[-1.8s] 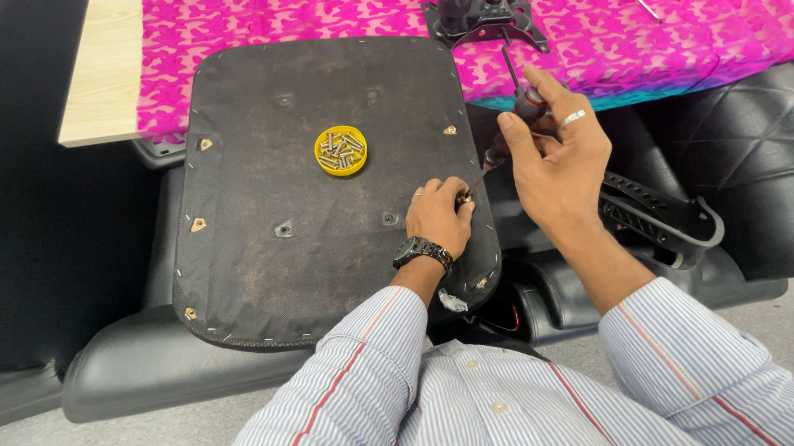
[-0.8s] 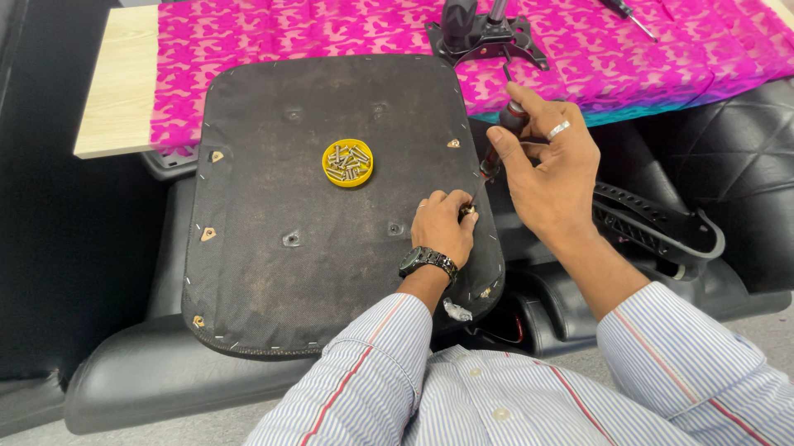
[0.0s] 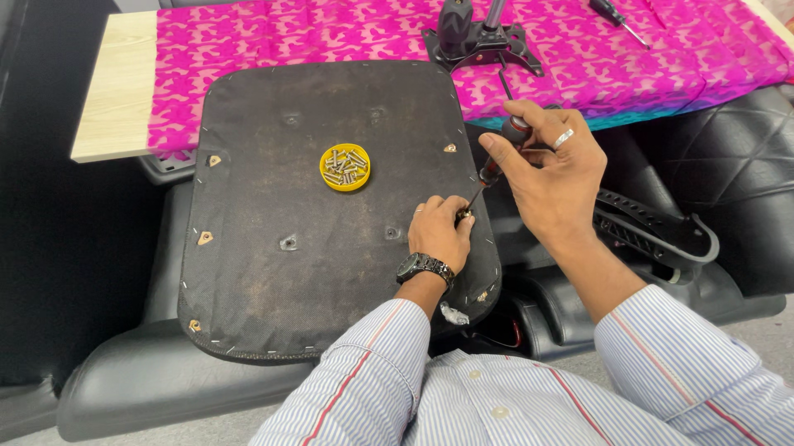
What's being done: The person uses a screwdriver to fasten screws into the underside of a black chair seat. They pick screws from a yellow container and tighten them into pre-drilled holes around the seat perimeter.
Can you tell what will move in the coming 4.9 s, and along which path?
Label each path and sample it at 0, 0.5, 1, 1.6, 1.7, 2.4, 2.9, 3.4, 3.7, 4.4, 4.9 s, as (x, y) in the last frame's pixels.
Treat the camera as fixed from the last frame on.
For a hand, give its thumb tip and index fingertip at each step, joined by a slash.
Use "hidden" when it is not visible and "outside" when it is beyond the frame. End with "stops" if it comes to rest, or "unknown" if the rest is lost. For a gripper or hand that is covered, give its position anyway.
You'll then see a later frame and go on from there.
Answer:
right hand: (489, 142)/(508, 105) (487, 135)/(504, 101) (484, 140)/(504, 102) (491, 137)/(511, 93) (495, 136)/(512, 90) (497, 139)/(518, 103) (498, 144)/(522, 96) (503, 141)/(526, 89) (490, 145)/(508, 104) (499, 142)/(514, 98) (494, 137)/(506, 92)

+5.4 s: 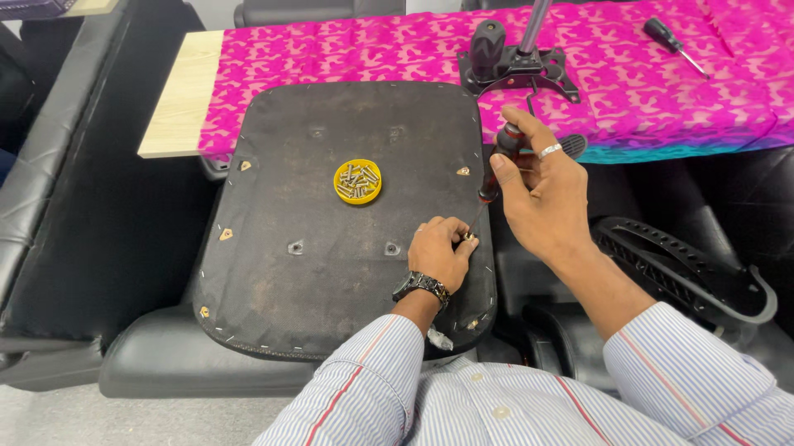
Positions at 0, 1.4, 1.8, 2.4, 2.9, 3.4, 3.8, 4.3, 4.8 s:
red and black screwdriver: (491, 181) (493, 188) (511, 189) (470, 231) (476, 233) (468, 221) (483, 212) (502, 184) (484, 119)
small metal screw: (466, 235) (464, 237) (410, 205) hidden hidden hidden hidden hidden hidden
left hand: (474, 241)/(465, 235) (477, 240)/(467, 236) (420, 205)/(415, 200) (369, 174)/(369, 159) (419, 240)/(423, 249) (377, 185)/(371, 171) (368, 180)/(363, 163) (392, 183)/(395, 170) (459, 205)/(454, 164)
right hand: (492, 161)/(505, 114) (496, 165)/(518, 119) (551, 148)/(571, 128) (500, 184)/(510, 167) (518, 204)/(537, 199) (503, 186)/(520, 179) (516, 174)/(530, 166) (520, 158)/(555, 143) (481, 110)/(514, 64)

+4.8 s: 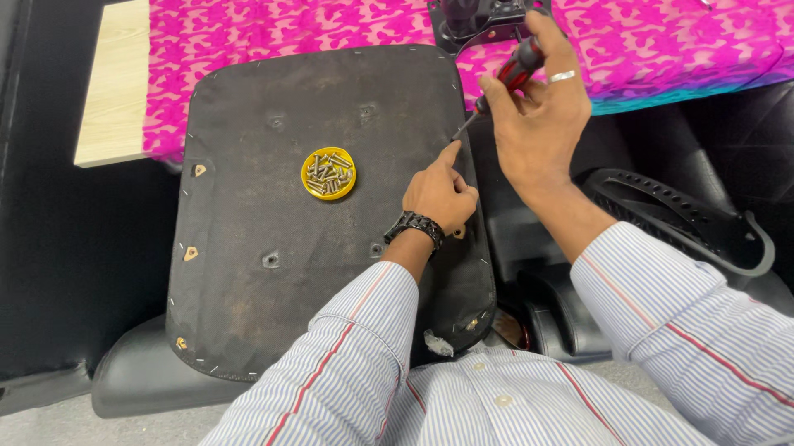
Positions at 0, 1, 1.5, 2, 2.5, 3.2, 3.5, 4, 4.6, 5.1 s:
red and black screwdriver: (494, 92) (464, 92) (453, 89) (447, 94) (448, 93) (455, 94) (456, 97) (461, 98) (459, 99) (466, 100)
left hand: (465, 193)/(455, 143) (475, 192)/(450, 142) stops
right hand: (489, 81)/(533, 17) (450, 90)/(473, 17) (443, 89)/(458, 16) (439, 67)/(450, 16) (447, 72)/(450, 15) (457, 75)/(465, 14) (454, 73)/(465, 28) (456, 73)/(472, 26) (455, 74)/(472, 26) (461, 67)/(481, 20)

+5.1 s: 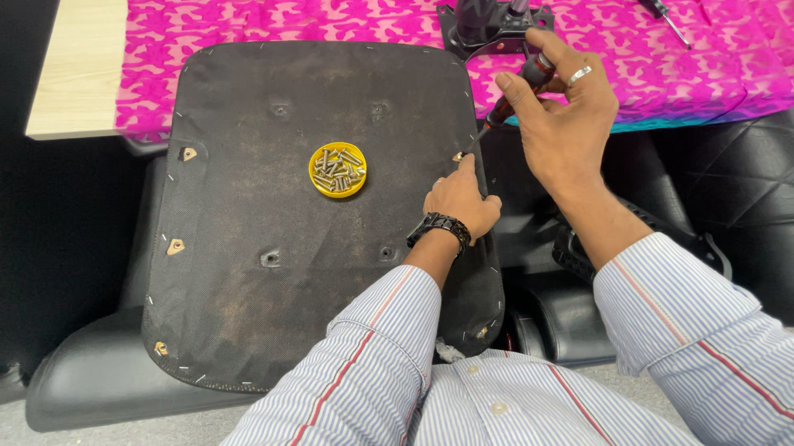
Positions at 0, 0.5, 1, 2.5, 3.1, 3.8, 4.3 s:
red and black screwdriver: (504, 108) (494, 101) (492, 100) (497, 91) (501, 90) (500, 86) (494, 87)
left hand: (492, 202)/(462, 157) (492, 202)/(461, 155) (493, 202)/(461, 156) (464, 157)/(458, 153) stops
right hand: (503, 74)/(532, 30) (489, 71)/(512, 26) (486, 69)/(507, 29) (498, 64)/(523, 11) (506, 63)/(522, 13) (511, 59)/(531, 9) (495, 61)/(515, 14)

